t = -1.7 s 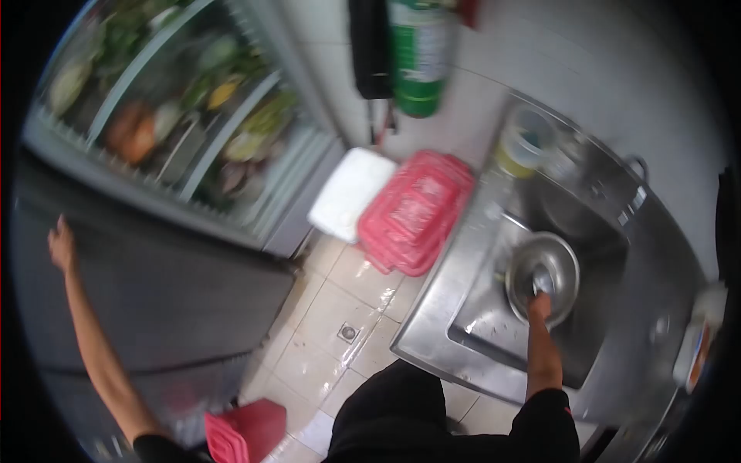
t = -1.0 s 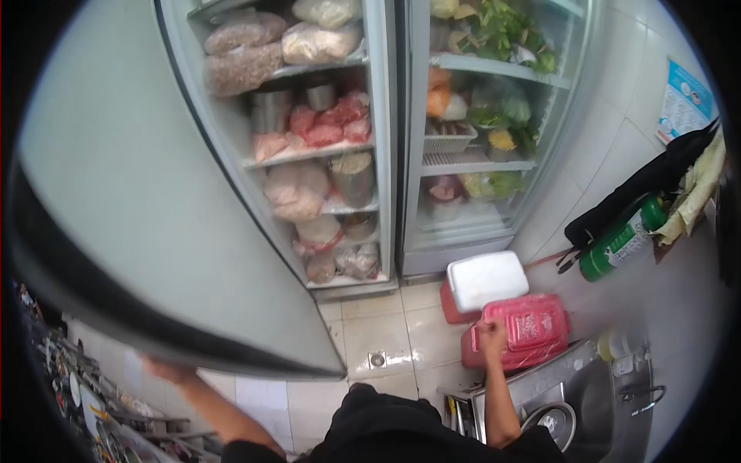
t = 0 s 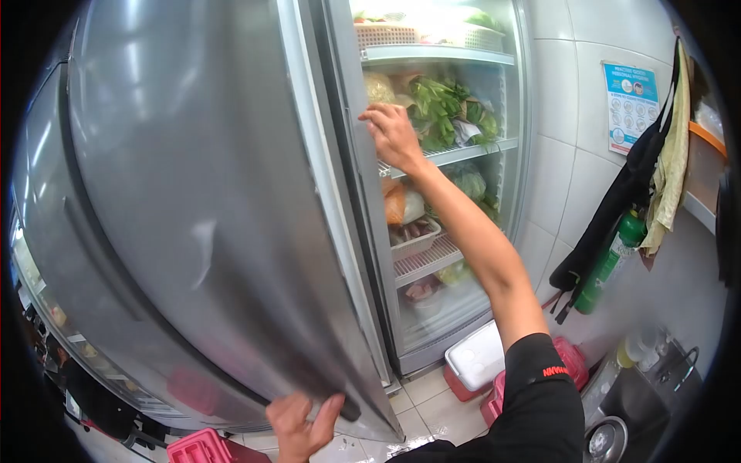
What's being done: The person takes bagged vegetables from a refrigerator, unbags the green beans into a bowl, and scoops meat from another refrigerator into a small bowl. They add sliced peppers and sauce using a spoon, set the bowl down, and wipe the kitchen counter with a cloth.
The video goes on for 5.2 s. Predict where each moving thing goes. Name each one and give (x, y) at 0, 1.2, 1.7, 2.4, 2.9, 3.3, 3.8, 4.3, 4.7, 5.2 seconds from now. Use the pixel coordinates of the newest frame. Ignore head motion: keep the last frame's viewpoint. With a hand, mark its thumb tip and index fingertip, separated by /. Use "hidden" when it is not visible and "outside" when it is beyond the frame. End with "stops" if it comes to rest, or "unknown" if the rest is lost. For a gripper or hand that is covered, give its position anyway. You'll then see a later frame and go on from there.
stainless steel refrigerator door: (220, 220) (271, 240) (265, 141) stops
glass refrigerator door: (446, 174) (422, 225) (509, 210) (561, 101) stops
clear plastic bag of green beans: hidden hidden hidden (458, 24) (450, 13) (447, 16) (452, 11) (481, 4) (493, 47) (514, 58)
green bag of leafy vegetables: hidden hidden hidden hidden hidden hidden hidden hidden (488, 75) (500, 87)
left hand: (335, 397)/(312, 415) (351, 243)/(343, 257) (361, 290)/(349, 257) (425, 270)/(422, 261) (428, 281)/(429, 284) (429, 273)/(431, 276) (426, 274)/(427, 278) (428, 268)/(429, 273) (435, 254)/(436, 258) (446, 264)/(447, 269)
right hand: (372, 120)/(365, 113) (328, 168)/(368, 142) (420, 163)/(418, 127) (468, 20)/(467, 17) (447, 22)/(446, 19) (442, 25)/(439, 20) (446, 19)/(447, 14) outside (505, 42)/(499, 34) (521, 64)/(521, 60)

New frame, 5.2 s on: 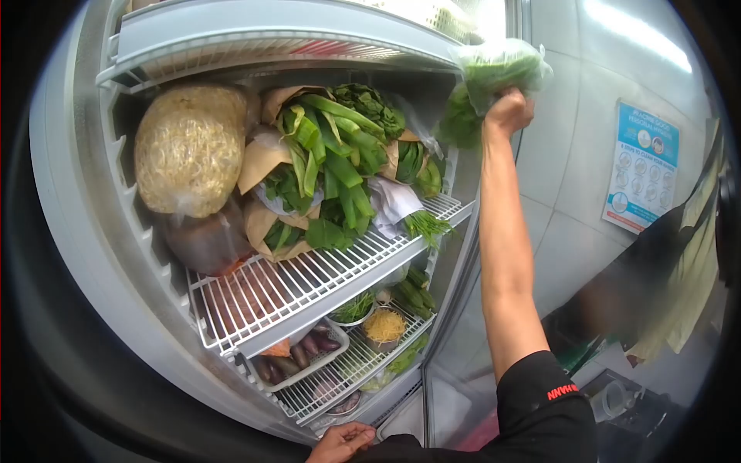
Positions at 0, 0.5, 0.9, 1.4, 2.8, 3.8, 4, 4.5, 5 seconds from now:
clear plastic bag of green beans: (500, 69) (465, 132) (324, 389) (323, 403) (364, 438) hidden hidden hidden hidden
clear plastic bag of green beans with blue print: hidden hidden hidden hidden (516, 173) outside hidden hidden hidden
green bag of leafy vegetables: (461, 119) (451, 192) (448, 177) (448, 177) (448, 177) (448, 177) hidden hidden hidden
left hand: (371, 434)/(371, 434) (360, 435)/(362, 433) (349, 445)/(325, 401) (330, 420)/(317, 402) (373, 454)/(359, 425) unknown
right hand: (513, 84)/(509, 76) (485, 140)/(475, 145) (374, 369)/(354, 342) outside (632, 88)/(647, 170) outside outside unknown

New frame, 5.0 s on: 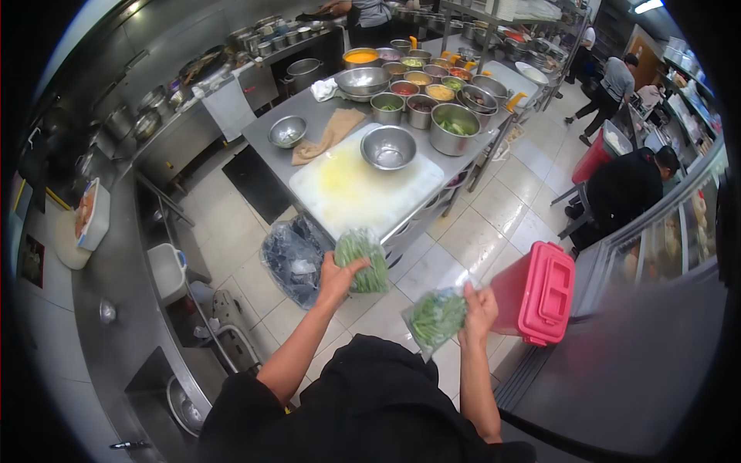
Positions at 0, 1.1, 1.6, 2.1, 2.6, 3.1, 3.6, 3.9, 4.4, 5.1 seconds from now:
clear plastic bag of green beans: (361, 260) (325, 181) stops
clear plastic bag of green beans with blue print: (438, 317) (373, 196) (376, 207) (380, 206) (385, 130) (414, 122) (400, 139) (396, 151) stops
left hand: (366, 260)/(348, 252) (370, 203)/(363, 193) (375, 207)/(372, 205) (374, 210)/(371, 210) (391, 144)/(391, 134) (397, 130)/(390, 126) (384, 137)/(375, 140) (378, 143)/(373, 151) (368, 142)/(365, 154) (375, 149)/(368, 152)
right hand: (468, 282)/(479, 301) (377, 197)/(379, 197) (367, 184)/(376, 194) (371, 186)/(378, 193) (393, 134)/(403, 133) (410, 115)/(427, 113) (399, 131)/(412, 127) (389, 139)/(405, 137) (393, 126)/(403, 138) (393, 134)/(406, 133)

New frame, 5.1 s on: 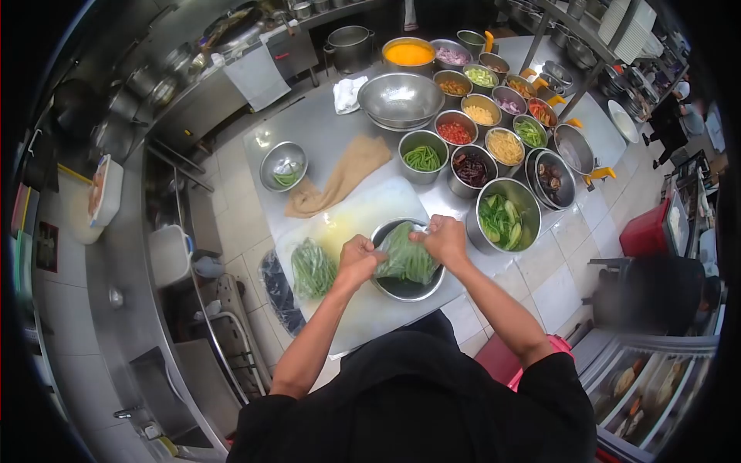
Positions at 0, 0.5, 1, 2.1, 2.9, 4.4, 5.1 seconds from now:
clear plastic bag of green beans: (313, 269) (313, 269) (313, 269) (313, 269) (313, 269) (361, 304) (373, 319)
clear plastic bag of green beans with blue print: (405, 255) (406, 260) (405, 260) (408, 265) (241, 271) hidden hidden
steel mixing bowl: (408, 262) (408, 262) (408, 262) (408, 262) (385, 268) (376, 234) (376, 234)
left hand: (382, 248)/(373, 248) (386, 252)/(379, 250) (391, 254)/(384, 249) (388, 276)/(373, 278) (245, 284)/(234, 275) (352, 305)/(347, 298) (377, 319)/(376, 316)
right hand: (413, 235)/(432, 234) (413, 242)/(426, 244) (406, 228)/(408, 235) (426, 250)/(434, 253) (421, 237)/(434, 210) (370, 298)/(366, 285) (368, 300)/(382, 309)

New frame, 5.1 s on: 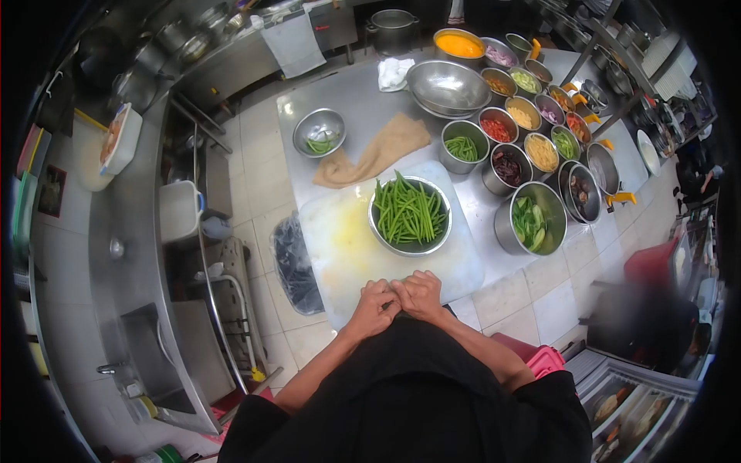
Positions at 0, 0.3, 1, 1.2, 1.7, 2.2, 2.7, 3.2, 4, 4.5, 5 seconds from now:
clear plastic bag of green beans: (395, 301) (391, 309) (394, 291) (399, 288) (403, 304) (410, 294) (415, 218) (410, 219) (406, 219) (401, 224) (398, 230)
left hand: (398, 301)/(397, 299) (390, 313)/(383, 312) (396, 304)/(400, 294) (405, 314)/(400, 307) (394, 336)/(389, 337) (385, 295)/(375, 302) (393, 207)/(393, 202) (401, 210)/(385, 204) (397, 202)/(381, 203) (387, 234)/(381, 232) (402, 236)/(391, 222)
right hand: (392, 280)/(405, 292) (391, 291)/(402, 296) (403, 308)/(412, 303) (405, 308)/(418, 306) (411, 337)/(443, 329) (431, 314)/(458, 293) (428, 198)/(445, 209) (419, 187)/(429, 195) (403, 206)/(418, 192) (411, 221)/(415, 202) (410, 226)/(412, 220)

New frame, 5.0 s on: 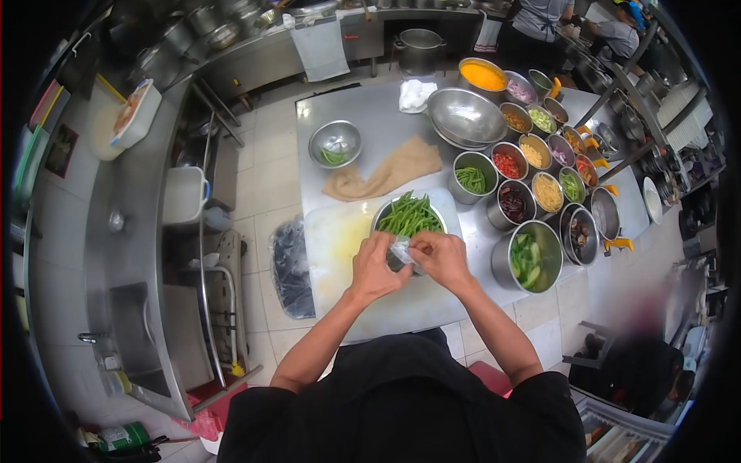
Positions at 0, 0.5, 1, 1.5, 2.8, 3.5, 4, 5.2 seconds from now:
clear plastic bag of green beans: (399, 251) (382, 257) (364, 274) (350, 282) hidden hidden hidden hidden
steel mixing bowl: (409, 231) (409, 231) (409, 231) (409, 231) (410, 237) (401, 168) (383, 139) (379, 135)
left hand: (402, 257)/(394, 242) (380, 260)/(377, 256) (361, 278)/(354, 277) (336, 286)/(337, 281) (381, 223)/(376, 213) (369, 159)/(376, 158) (357, 131)/(366, 132) (370, 187)/(357, 178)
right hand: (412, 249)/(414, 243) (392, 239)/(391, 227) (400, 222)/(402, 218) (398, 223)/(401, 218) (448, 233)/(458, 219) (433, 153)/(432, 151) (410, 118)/(409, 119) (452, 299)/(454, 296)

